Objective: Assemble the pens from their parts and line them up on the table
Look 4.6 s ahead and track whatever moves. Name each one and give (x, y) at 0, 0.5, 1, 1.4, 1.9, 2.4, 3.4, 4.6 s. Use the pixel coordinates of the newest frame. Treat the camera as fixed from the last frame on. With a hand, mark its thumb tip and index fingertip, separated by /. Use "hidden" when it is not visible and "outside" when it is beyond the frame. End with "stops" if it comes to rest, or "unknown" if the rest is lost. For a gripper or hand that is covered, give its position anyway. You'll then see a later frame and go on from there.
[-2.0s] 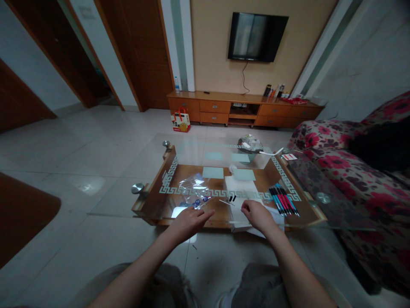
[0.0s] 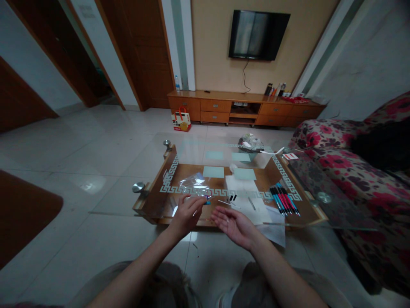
blue pen barrel: (208, 203) (201, 190) (208, 196) (211, 198) (212, 199) (212, 199) (208, 207) (213, 199)
left hand: (201, 208)/(207, 202) (206, 191)/(203, 189) (211, 197)/(209, 195) (213, 199)/(212, 192) (210, 192)/(210, 191) (210, 199)/(216, 192) (209, 205)/(209, 208) (212, 206)/(212, 197)
right hand: (224, 211)/(219, 209) (253, 191)/(251, 189) (258, 194)/(256, 192) (258, 196)/(256, 192) (251, 198)/(248, 197) (244, 195)/(241, 194) (244, 201)/(242, 200) (243, 195)/(243, 195)

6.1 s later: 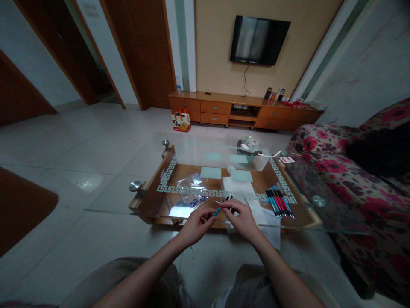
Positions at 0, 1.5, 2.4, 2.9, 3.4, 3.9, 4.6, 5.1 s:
blue pen barrel: (216, 213) (210, 206) (210, 205) (208, 204) (210, 204) (212, 209) (217, 215) (210, 205)
white ink refill: (220, 203) (220, 203) (220, 208) (220, 208) (220, 209) (220, 213) (223, 216) (219, 206)
left hand: (215, 218)/(219, 213) (212, 211)/(213, 207) (211, 210)/(212, 205) (210, 209)/(212, 203) (211, 210)/(214, 205) (211, 214)/(215, 208) (212, 219)/(220, 212) (209, 211)/(213, 205)
right hand: (225, 209)/(220, 207) (237, 213)/(236, 214) (231, 211)/(229, 212) (229, 211)/(227, 212) (225, 210)/(224, 215) (224, 213)/(226, 222) (225, 216)/(225, 225) (224, 209)/(224, 213)

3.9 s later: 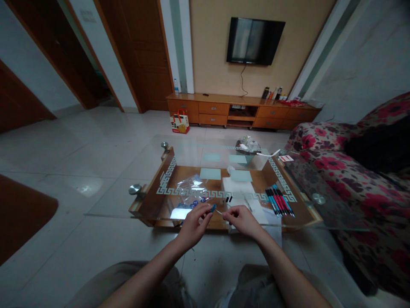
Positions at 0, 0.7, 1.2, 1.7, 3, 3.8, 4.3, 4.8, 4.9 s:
blue pen barrel: (212, 210) (217, 215) (210, 206) (215, 210) (219, 218) stops
white ink refill: (220, 213) (223, 216) (219, 206) (226, 203) (233, 200) stops
left hand: (211, 215)/(215, 209) (212, 220)/(220, 213) (209, 211)/(213, 206) (214, 217)/(218, 211) (218, 224)/(222, 219) stops
right hand: (224, 214)/(226, 222) (225, 216)/(226, 225) (224, 210)/(224, 214) (231, 201)/(229, 204) (235, 198)/(234, 191) (235, 198)/(234, 195) stops

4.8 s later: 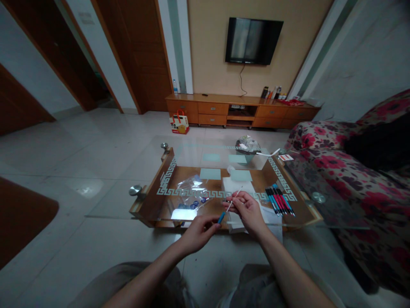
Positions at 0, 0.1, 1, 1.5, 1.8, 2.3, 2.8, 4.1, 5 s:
blue pen barrel: (220, 219) (220, 219) (221, 217) (220, 217) (220, 217) (220, 217) (220, 218) (215, 228) (212, 225)
white ink refill: (231, 202) (231, 202) (226, 208) (226, 206) (227, 205) (225, 206) (225, 207) (217, 213) (214, 210)
left hand: (221, 225)/(225, 222) (221, 225)/(225, 221) (221, 224)/(225, 223) (220, 224)/(224, 222) (219, 223)/(224, 220) (219, 223)/(223, 219) (220, 223)/(224, 220) (218, 227)/(219, 215) (215, 222)/(215, 216)
right hand: (236, 199)/(235, 197) (235, 199)/(235, 196) (228, 205)/(228, 208) (228, 205)/(228, 205) (227, 206)/(229, 208) (226, 207)/(227, 209) (226, 207)/(227, 209) (227, 209)/(228, 213) (228, 214)/(229, 193)

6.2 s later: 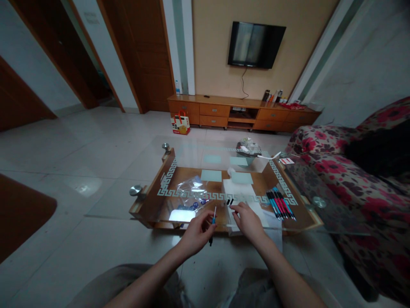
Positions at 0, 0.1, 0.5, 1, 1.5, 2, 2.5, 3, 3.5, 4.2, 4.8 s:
white ink refill: (215, 213) (214, 213) (215, 212) (215, 213) (216, 214) (220, 218) (220, 218) (220, 219) (220, 220) (218, 217) (218, 215)
left hand: (216, 225)/(216, 218) (216, 225)/(216, 218) (216, 225)/(217, 218) (216, 225)/(216, 218) (216, 226)/(217, 219) (217, 232)/(221, 222) (217, 232)/(221, 224) (217, 232)/(221, 224) (217, 230)/(220, 217) (218, 230)/(219, 211) (218, 228)/(218, 210)
right hand: (236, 213)/(231, 209) (235, 214)/(231, 212) (236, 214)/(233, 212) (236, 215)/(234, 217) (228, 214)/(229, 213) (226, 210)/(228, 209) (226, 211)/(227, 208) (225, 212)/(226, 208) (223, 216)/(223, 206) (229, 209)/(229, 200) (230, 214)/(230, 195)

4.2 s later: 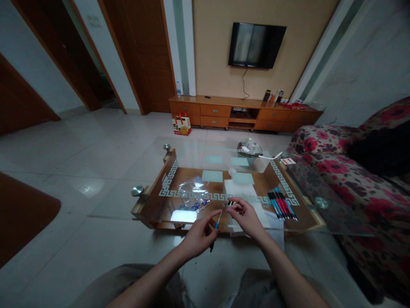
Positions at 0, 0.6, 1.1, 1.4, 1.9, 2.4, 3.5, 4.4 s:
black pen tip: hidden hidden hidden hidden (233, 203) (228, 209) (221, 221) (220, 221)
left hand: (219, 230)/(220, 212) (219, 228)/(219, 210) (218, 229)/(219, 211) (219, 228)/(219, 210) (218, 231)/(220, 213) (218, 233)/(221, 215) (218, 231)/(223, 218) (218, 227)/(223, 221)
right hand: (230, 209)/(230, 201) (231, 215)/(231, 195) (230, 216)/(230, 196) (230, 216)/(231, 197) (237, 202)/(235, 195) (232, 205)/(232, 200) (224, 216)/(225, 214) (223, 219)/(223, 215)

